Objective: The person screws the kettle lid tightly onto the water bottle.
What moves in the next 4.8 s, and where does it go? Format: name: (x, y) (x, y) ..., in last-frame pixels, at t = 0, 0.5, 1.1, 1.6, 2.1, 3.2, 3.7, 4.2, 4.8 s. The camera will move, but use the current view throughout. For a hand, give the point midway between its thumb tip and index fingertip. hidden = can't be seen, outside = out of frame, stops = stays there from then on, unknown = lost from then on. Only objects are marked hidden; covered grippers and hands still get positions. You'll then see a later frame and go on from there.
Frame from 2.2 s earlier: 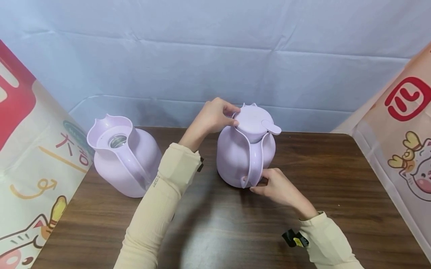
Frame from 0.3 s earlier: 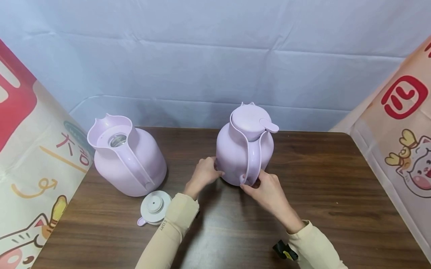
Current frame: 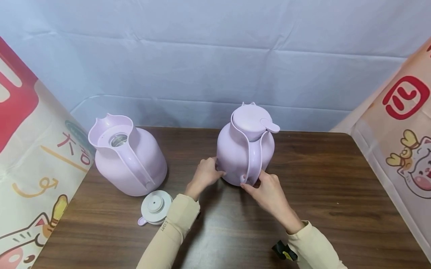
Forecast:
lilac thermos jug: (245, 152) (246, 152) (252, 150) (256, 148) (266, 144) (294, 137) (307, 135) (318, 133) (325, 130)
lilac lid with thumb tab: (253, 120) (254, 119) (261, 117) (266, 116) (280, 112) (314, 105) (330, 103) (342, 101) (350, 97)
left hand: (229, 168) (230, 168) (234, 166) (232, 178) (224, 190) (222, 195) stops
right hand: (250, 180) (251, 181) (260, 179) (265, 176) (276, 170) (306, 162) (320, 160) (331, 156) (338, 152)

